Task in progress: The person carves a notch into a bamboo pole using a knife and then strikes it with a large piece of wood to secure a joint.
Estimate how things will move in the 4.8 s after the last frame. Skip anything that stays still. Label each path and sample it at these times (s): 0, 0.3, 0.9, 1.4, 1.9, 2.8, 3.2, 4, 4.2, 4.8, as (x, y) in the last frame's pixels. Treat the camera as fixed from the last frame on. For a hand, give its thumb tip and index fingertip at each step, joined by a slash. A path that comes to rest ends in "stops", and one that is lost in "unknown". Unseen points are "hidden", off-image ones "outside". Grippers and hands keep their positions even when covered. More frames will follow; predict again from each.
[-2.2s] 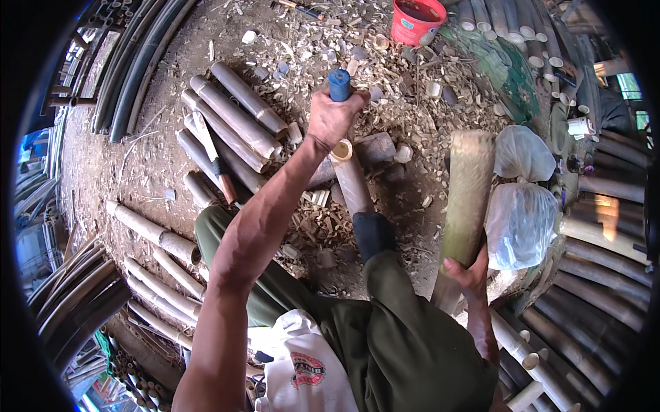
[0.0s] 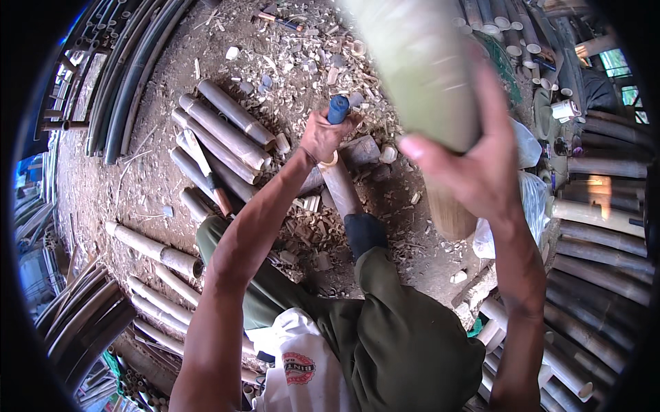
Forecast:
blue-handled chisel: (337, 113) (331, 122) (301, 130) (276, 125) (280, 129) (280, 133) (284, 148) (290, 176) (292, 182) (314, 155)
thick green bamboo mallet: (433, 98) (372, 125) (449, 123) (458, 113) (436, 113) (276, 95) (317, 120) (419, 187) (417, 184) (297, 228)
left hand: (351, 125)/(352, 118) (354, 128)/(363, 117) (333, 118)/(328, 131) (294, 103)/(297, 120) (297, 106)/(302, 121) (300, 119)/(295, 113) (325, 132)/(317, 125) (293, 164)/(295, 166) (292, 173)/(294, 174) (301, 178)/(306, 181)
right hand: (407, 139)/(449, 45) (384, 175)/(402, 101) (441, 179)/(459, 116) (452, 158)/(468, 97) (427, 165)/(454, 80) (338, 111)/(275, 59) (367, 163)/(335, 95) (413, 223)/(438, 174) (412, 226)/(438, 175) (377, 268)/(368, 214)

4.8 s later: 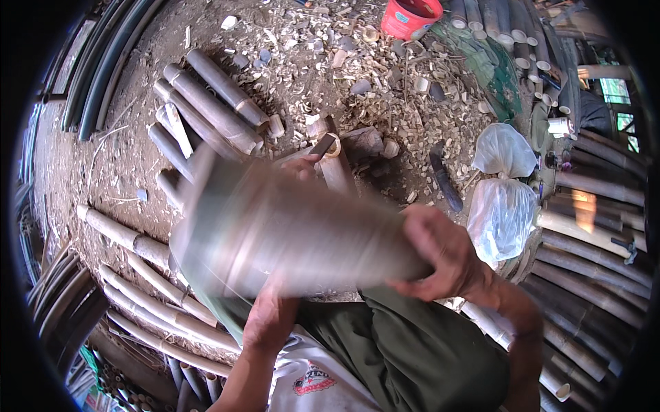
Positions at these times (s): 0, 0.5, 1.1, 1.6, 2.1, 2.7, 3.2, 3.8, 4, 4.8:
blue-handled chisel: (321, 147) (307, 180) (310, 176) (325, 143) (369, 149) (366, 175) (354, 165) (363, 169) (354, 167) (350, 184)
thick green bamboo mallet: (309, 235) (315, 249) (292, 273) (338, 206) (459, 224) (454, 220) (410, 195) (445, 211) (434, 197) (454, 205)
left hand: (304, 172)/(308, 175) (320, 167)/(325, 165) (326, 155)/(329, 151) (320, 176)/(314, 162) (361, 158)/(375, 133) (385, 185)/(381, 182) (383, 185)/(383, 174) (381, 184)/(381, 166) (376, 179)/(373, 162) (374, 203)/(368, 192)
right hand: (393, 279)/(402, 228) (366, 254)/(319, 244) (364, 265)/(337, 225) (377, 269)/(392, 196) (441, 266)/(468, 231) (436, 266)/(464, 229) (406, 255)/(436, 205) (407, 259)/(421, 211) (401, 272)/(419, 215) (423, 269)/(451, 220)

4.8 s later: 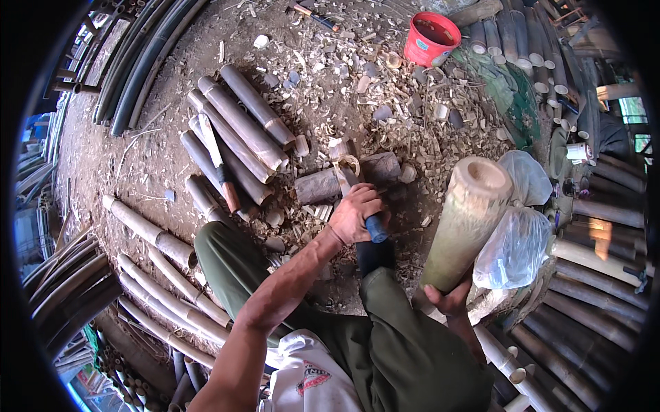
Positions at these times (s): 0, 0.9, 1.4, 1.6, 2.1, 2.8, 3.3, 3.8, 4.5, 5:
blue-handled chisel: (364, 206) (364, 206) (363, 200) (362, 202) (362, 206) (362, 202) (355, 213) (367, 207) (306, 132) (306, 132)
thick green bamboo mallet: (462, 232) (370, 275) (369, 256) (373, 306) (372, 298) (374, 254) (369, 281) (394, 276) (429, 275) (429, 275)
notched bamboo pole: (345, 177) (345, 177) (345, 177) (345, 177) (345, 177) (345, 177) (345, 177) (345, 177) (354, 201) (371, 289)
left hand: (386, 225)/(381, 214) (390, 219)/(379, 214) (388, 217)/(377, 212) (387, 217)/(375, 211) (386, 219)/(376, 211) (382, 216)/(378, 206) (379, 235)/(372, 226) (390, 204)/(377, 194) (365, 190)/(342, 190) (351, 151)/(343, 158)
right hand: (427, 291)/(458, 246) (396, 299)/(408, 257) (396, 282)/(407, 243) (403, 293)/(408, 257) (402, 295)/(411, 260) (404, 278)/(413, 236) (402, 301)/(412, 257) (406, 294)/(427, 256) (383, 328)/(403, 312) (373, 319)/(389, 310)

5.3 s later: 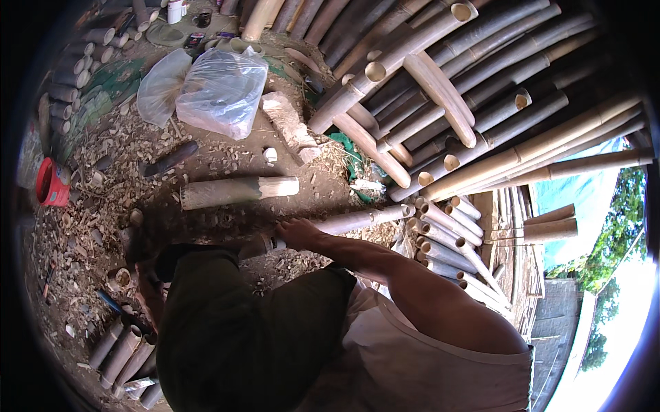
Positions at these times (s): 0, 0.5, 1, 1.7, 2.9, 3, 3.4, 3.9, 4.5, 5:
dark-handled carving knife: (169, 160) (169, 160) (156, 157) (53, 157) (150, 277) (148, 271) (118, 261) (122, 259) (117, 260) (100, 257)
notched bamboo pole: (253, 246) (146, 274) (146, 274) (133, 280) (93, 297) stops
left hand: (131, 260)/(143, 268) (149, 264)/(161, 280) (153, 262)/(163, 269) (153, 261)/(159, 280) (143, 271)/(159, 273) (144, 265)/(158, 264) (123, 265)/(125, 251) (123, 257)/(131, 246) (121, 259)/(123, 248) (122, 289)/(119, 280)
right hand: (286, 245)/(279, 226) (249, 230)/(244, 219) (165, 159)/(158, 152) (42, 167)/(46, 167) (168, 279)/(157, 270) (161, 268)/(150, 263) (119, 250)/(118, 253) (124, 249)/(122, 251) (118, 254)/(118, 254) (119, 269)/(120, 266)

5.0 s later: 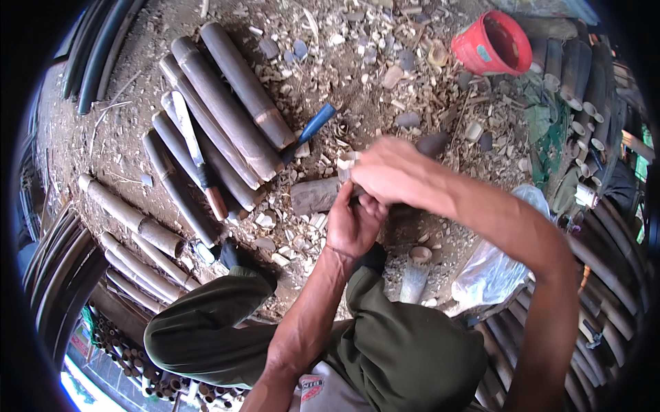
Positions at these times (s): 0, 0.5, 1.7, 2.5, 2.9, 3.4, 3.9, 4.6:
dark-handled carving knife: (397, 165) (338, 247) (317, 222) (332, 205) (326, 226) (367, 244) (359, 250) (338, 206)
left hand: (345, 184)/(362, 198) (339, 275)/(326, 251) (301, 232)/(297, 223) (308, 209)/(305, 203) (299, 226)/(297, 222) (362, 273)/(351, 254) (347, 278)/(344, 248) (312, 210)/(305, 209)
right hand: (375, 198)/(378, 195) (338, 226)/(337, 245) (335, 203)/(319, 210) (357, 194)/(338, 194) (348, 220)/(329, 218) (365, 223)/(356, 232) (358, 229)/(350, 236) (356, 195)/(340, 190)

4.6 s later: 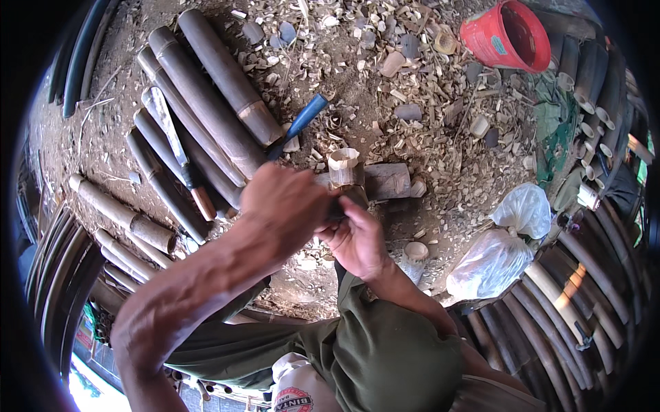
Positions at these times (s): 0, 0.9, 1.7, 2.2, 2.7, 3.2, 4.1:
dark-handled carving knife: (332, 209) (334, 199) (355, 238) (348, 246) (328, 232) (316, 176) (345, 239)
left hand: (304, 213)/(297, 211) (317, 208)/(309, 210) (328, 259)/(336, 232) (336, 271)/(337, 243) (330, 254)/(322, 229) (336, 202)/(329, 195) (350, 283)/(327, 259)
right hand: (352, 197)/(334, 192) (363, 198)/(341, 188) (356, 220)/(342, 230) (349, 230)/(341, 238) (323, 225)/(325, 228) (363, 186)/(346, 175) (343, 252)/(333, 233)

